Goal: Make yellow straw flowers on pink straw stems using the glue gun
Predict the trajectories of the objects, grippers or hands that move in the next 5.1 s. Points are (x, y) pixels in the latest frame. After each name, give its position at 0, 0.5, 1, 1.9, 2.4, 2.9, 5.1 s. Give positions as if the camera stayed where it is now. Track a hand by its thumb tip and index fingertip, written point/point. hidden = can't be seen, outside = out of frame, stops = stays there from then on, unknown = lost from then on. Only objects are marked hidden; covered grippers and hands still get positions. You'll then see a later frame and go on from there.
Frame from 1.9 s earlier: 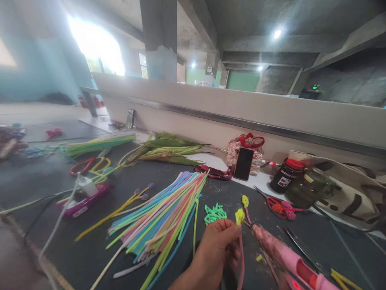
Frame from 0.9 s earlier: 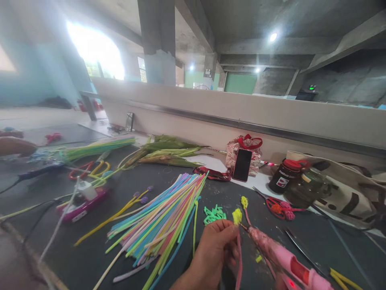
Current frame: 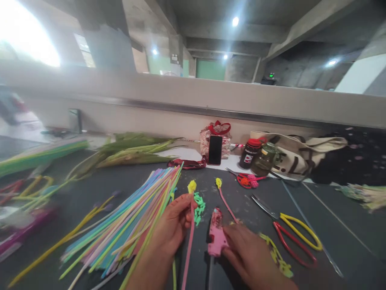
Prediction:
yellow straw flower on pink stem: (192, 224) (208, 235) (215, 241) (221, 234) (218, 223) (218, 223) (213, 219)
pink glue gun: (217, 237) (222, 245) stops
short yellow straw piece: hidden hidden hidden (247, 227) (221, 216) (221, 216) hidden
left hand: (195, 197)/(193, 206) (213, 209)/(210, 218) (219, 216)/(218, 226) (222, 220)/(222, 234) (219, 215)/(220, 230) (219, 216)/(221, 230) unknown
right hand: (229, 249)/(222, 233) (273, 225)/(265, 227) (278, 241)/(274, 244) (244, 222)/(247, 227) (225, 215)/(225, 222) (224, 216)/(222, 222) (218, 216)/(222, 222)

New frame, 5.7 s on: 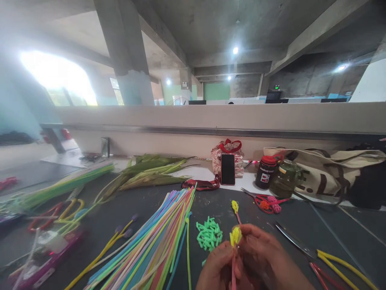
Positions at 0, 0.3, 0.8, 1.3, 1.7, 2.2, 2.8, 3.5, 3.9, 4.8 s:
yellow straw flower on pink stem: (234, 252) (237, 255) (246, 245) (246, 246) (241, 245) (241, 244) (244, 244) stops
left hand: (231, 248)/(234, 275) (235, 249)/(236, 274) (245, 254)/(240, 259) (242, 248)/(239, 258) (237, 245)/(234, 255) (237, 245)/(234, 247) (243, 248)/(235, 247) (239, 255)/(242, 257) (239, 258)/(238, 259) (241, 250)/(239, 254)
right hand: (244, 237)/(235, 236) (245, 249)/(235, 226) (240, 249)/(236, 223) (240, 253)/(235, 224) (242, 259)/(235, 225) (244, 246)/(239, 236) (247, 250)/(243, 236) (247, 252)/(244, 241) (245, 251)/(244, 242) (247, 244)/(242, 238)

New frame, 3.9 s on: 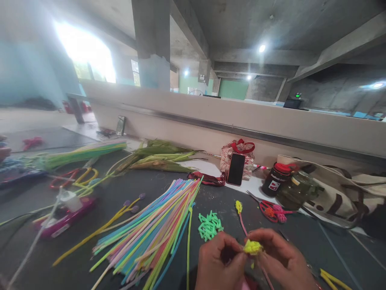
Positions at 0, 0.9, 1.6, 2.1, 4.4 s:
yellow straw flower on pink stem: (252, 248) (250, 246) (247, 245) (242, 249) (225, 247)
left hand: (243, 257)/(243, 258) (248, 250)/(243, 253) (245, 249)/(243, 258) (246, 247)/(248, 263) (224, 226)/(227, 231)
right hand: (252, 252)/(250, 243) (255, 246)/(249, 239) (258, 241)/(247, 231) (256, 237)/(249, 236) unknown

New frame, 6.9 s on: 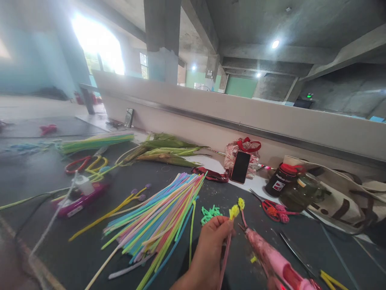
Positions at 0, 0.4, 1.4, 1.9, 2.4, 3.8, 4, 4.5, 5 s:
yellow straw flower on pink stem: (230, 234) (219, 235) (231, 258) (237, 259) (241, 252) (244, 247) stops
pink glue gun: (276, 263) (249, 268) (246, 276) stops
short yellow straw piece: hidden hidden hidden hidden (291, 287) (248, 234) (248, 234) hidden hidden
left hand: (235, 222)/(231, 229) (227, 213)/(222, 220) (244, 234)/(239, 239) (246, 238)/(241, 244) (244, 238)/(243, 247) (246, 236)/(248, 250) (249, 237)/(247, 252) (250, 236)/(244, 248) (250, 235)/(239, 243)
right hand: (255, 262)/(246, 241) (259, 287)/(253, 264) outside outside (288, 266)/(286, 270) (254, 234)/(253, 231) (255, 232)/(253, 226) (252, 234)/(251, 230) (252, 237)/(251, 234)

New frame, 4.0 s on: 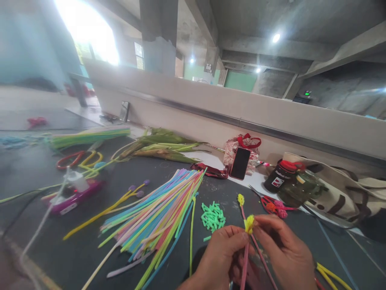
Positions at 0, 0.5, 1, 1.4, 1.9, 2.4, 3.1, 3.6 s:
yellow straw flower on pink stem: (247, 244) (246, 243) (246, 243) (244, 241) (242, 241) (243, 240) (250, 245) (241, 236)
left hand: (252, 235)/(250, 249) (252, 234)/(246, 245) (253, 232)/(241, 240) (246, 236)/(240, 239) (246, 235)/(238, 240) (245, 234)/(240, 242) (251, 240)/(244, 246) (243, 226)/(237, 234)
right hand: (257, 229)/(255, 223) (254, 231)/(253, 227) (254, 234)/(253, 232) (261, 236)/(262, 230) (254, 232)/(251, 227) (248, 237)/(244, 231) (251, 238)/(249, 239) (247, 234)/(245, 240)

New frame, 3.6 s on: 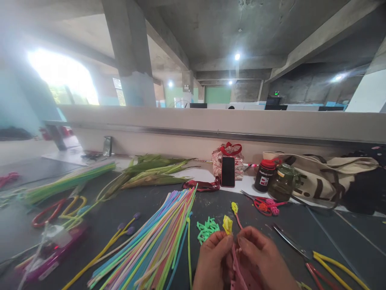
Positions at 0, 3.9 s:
yellow straw flower on pink stem: (232, 245) (239, 251)
pink glue gun: (242, 276) (280, 267)
left hand: (230, 235)/(229, 244) (238, 239)/(239, 252)
right hand: (237, 242)/(238, 248) (248, 248)/(242, 242)

